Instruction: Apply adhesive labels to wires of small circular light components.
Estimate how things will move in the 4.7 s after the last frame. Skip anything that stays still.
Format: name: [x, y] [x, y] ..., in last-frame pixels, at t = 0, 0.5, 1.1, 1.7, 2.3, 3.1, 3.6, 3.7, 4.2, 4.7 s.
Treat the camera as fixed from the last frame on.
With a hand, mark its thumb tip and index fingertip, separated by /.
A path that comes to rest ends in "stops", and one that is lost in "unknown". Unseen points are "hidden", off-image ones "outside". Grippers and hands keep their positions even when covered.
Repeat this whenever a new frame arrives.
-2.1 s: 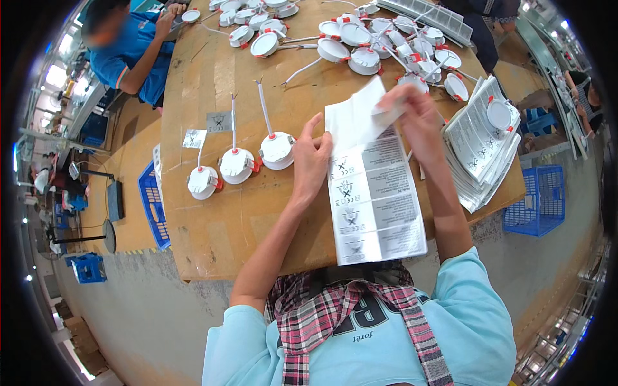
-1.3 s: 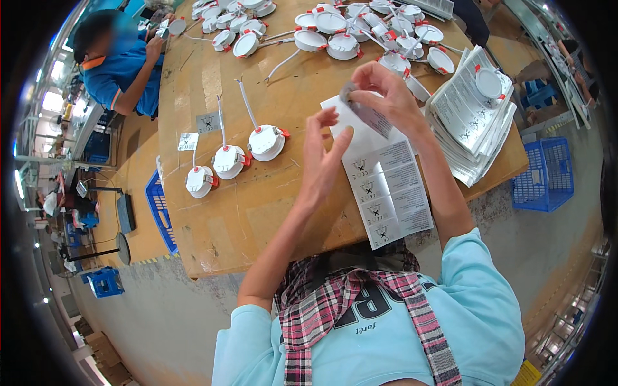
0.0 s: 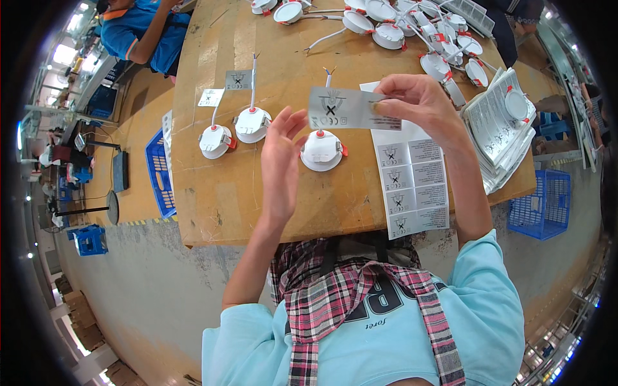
silver printed adhesive label: [354, 109] [331, 116] [328, 103] [329, 103] [328, 102] [331, 103] [330, 100] [329, 99] [321, 102] [319, 107]
left hand: [295, 138]/[292, 108] [316, 110]/[319, 108] [315, 97]/[316, 96] [314, 95]/[317, 95] [313, 96]/[315, 94] [320, 96]/[326, 95] [332, 103]/[292, 82] [335, 110]/[294, 84] [302, 102]/[308, 89] [333, 92]/[351, 93]
right hand: [377, 107]/[371, 101] [346, 112]/[347, 112] [344, 103]/[343, 95] [344, 102]/[344, 94] [345, 100]/[344, 91] [331, 91]/[338, 93] [333, 93]/[341, 93] [333, 92]/[340, 91] [329, 96]/[338, 90] [330, 102]/[332, 95]

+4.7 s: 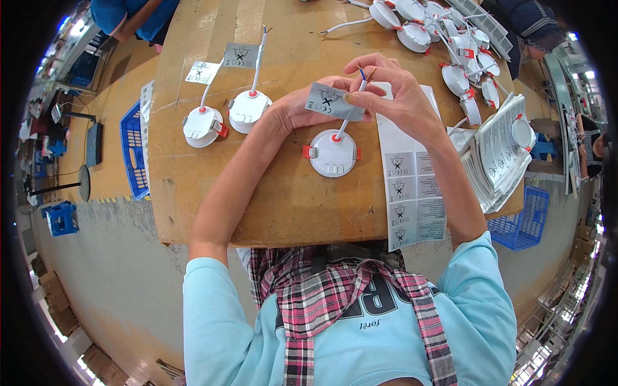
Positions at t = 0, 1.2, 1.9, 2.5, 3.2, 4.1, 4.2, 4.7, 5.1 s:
silver printed adhesive label: [334, 102] [340, 84] [341, 83] [342, 84] [343, 83] [350, 82] [350, 82] [352, 81] [356, 80]
round white light with wire and red clips: [332, 153] [333, 145] [333, 145] [333, 145] [334, 145] [338, 143] [339, 144] [341, 144] [343, 140]
left hand: [353, 88]/[370, 92] [323, 78]/[336, 78] [330, 74]/[336, 77] [330, 74]/[335, 77] [328, 76]/[335, 77] [336, 73]/[342, 77] [335, 70]/[343, 75] [335, 66]/[344, 78] [343, 72]/[342, 77]
right hand: [352, 100]/[352, 92] [359, 85]/[360, 80] [363, 82]/[367, 81] [364, 81]/[369, 81] [362, 82]/[367, 83] [368, 82]/[373, 84] [370, 83]/[374, 84] [372, 81]/[377, 83] [372, 77]/[376, 79]

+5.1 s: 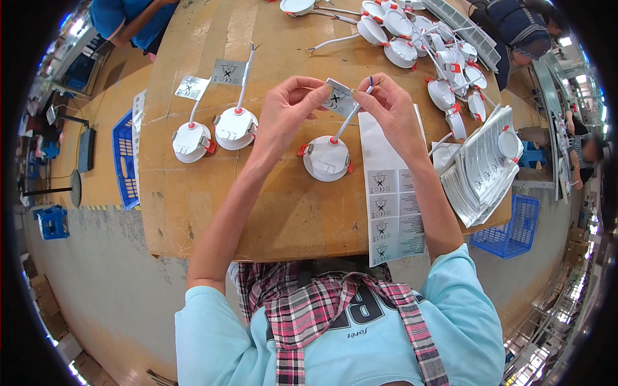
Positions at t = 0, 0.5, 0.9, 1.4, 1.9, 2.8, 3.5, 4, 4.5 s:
silver printed adhesive label: [339, 99] [337, 104] [338, 104] [334, 106] [334, 108] [348, 95] [254, 43] stops
round white light with wire and red clips: [326, 158] [333, 160] [334, 160] [332, 161] [331, 161] [333, 152] [268, 105] [248, 99] [248, 99]
round white light with wire and red clips: [440, 94] [440, 94] [440, 94] [440, 94] [440, 94] [440, 94] [440, 94] [438, 79] [326, 119]
left hand: [327, 91]/[327, 95] [327, 87]/[330, 91] [329, 92]/[330, 95] [323, 90]/[324, 93] [320, 97]/[325, 103] [334, 151]/[321, 122] [294, 112]/[290, 82] [381, 160]/[385, 134] [285, 117]/[282, 95]
right hand: [356, 95]/[360, 97] [357, 95]/[355, 90] [356, 94]/[357, 93] [354, 97]/[357, 98] [355, 100]/[356, 98] [358, 95]/[352, 100] [452, 74]/[452, 74] [429, 90]/[444, 76] [322, 139]/[345, 109]

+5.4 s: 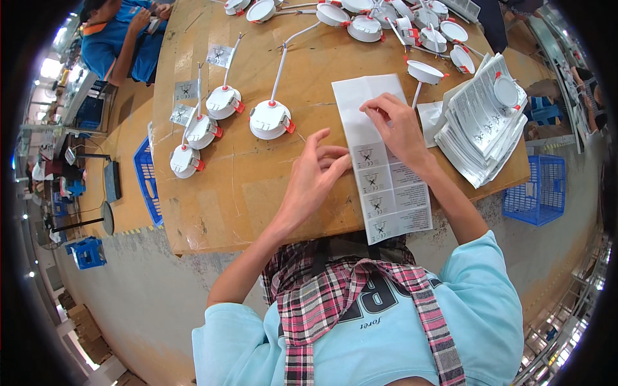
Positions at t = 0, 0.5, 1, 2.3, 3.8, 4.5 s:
white backing sheet of silver labels: [384, 159] [373, 143] [365, 145] [367, 143] [378, 152] [378, 152]
silver printed adhesive label: [382, 154] [369, 138] [363, 136] [364, 134] [317, 119] [311, 113]
left hand: [345, 156]/[329, 134] [342, 120]/[346, 123] [333, 116]/[341, 113] [333, 114]/[339, 109] [296, 114]/[298, 122] [242, 118]/[253, 104]
right hand: [369, 110]/[367, 108] [363, 125]/[361, 117] [349, 131]/[356, 123] [360, 133]/[364, 126] [328, 105]/[326, 87] [313, 102]/[319, 103]

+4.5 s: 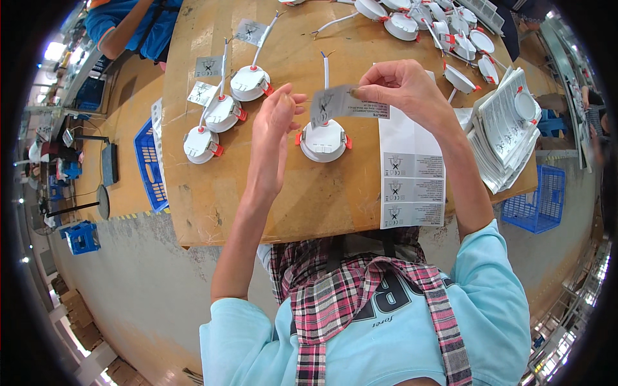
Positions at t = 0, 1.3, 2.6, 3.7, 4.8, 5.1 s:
round white light with wire and red clips: [323, 141] [323, 141] [323, 142] [324, 130] [345, 134] [342, 136]
silver printed adhesive label: [350, 103] [329, 88] [330, 89] [333, 81] [333, 96] [332, 99]
left hand: [285, 99]/[287, 86] [312, 82]/[314, 80] [313, 80]/[319, 80] [299, 82]/[304, 68] [372, 93]/[382, 90] [369, 75]/[386, 93]
right hand: [359, 92]/[362, 94] [348, 81]/[351, 80] [356, 73]/[358, 72] [343, 76]/[345, 76] [348, 93]/[354, 84] [350, 94]/[354, 84]

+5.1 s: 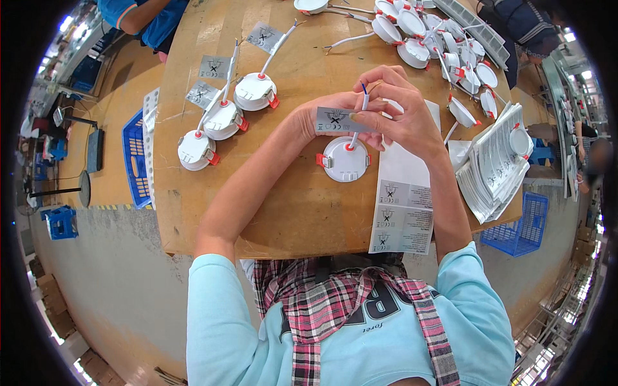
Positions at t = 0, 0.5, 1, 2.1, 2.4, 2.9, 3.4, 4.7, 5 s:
round white light with wire and red clips: [345, 159] [348, 150] [349, 146] [349, 146] [350, 147] [349, 147] [346, 150] stops
silver printed adhesive label: [340, 121] [343, 108] [349, 95] [353, 93] [354, 93] [350, 94] [347, 95] [343, 97] [342, 99]
left hand: [380, 102]/[392, 121] [349, 90]/[358, 93] [332, 88]/[342, 84] [335, 87]/[343, 83] [334, 86]/[344, 82] [336, 89]/[341, 92] [333, 81]/[336, 85] [325, 83]/[330, 90] [327, 84]/[327, 94]
right hand: [359, 119]/[364, 110] [360, 106]/[369, 98] [364, 94]/[371, 93] [368, 87]/[369, 86] [370, 86]/[371, 87] [366, 88]/[369, 90] [361, 90]/[363, 89] stops

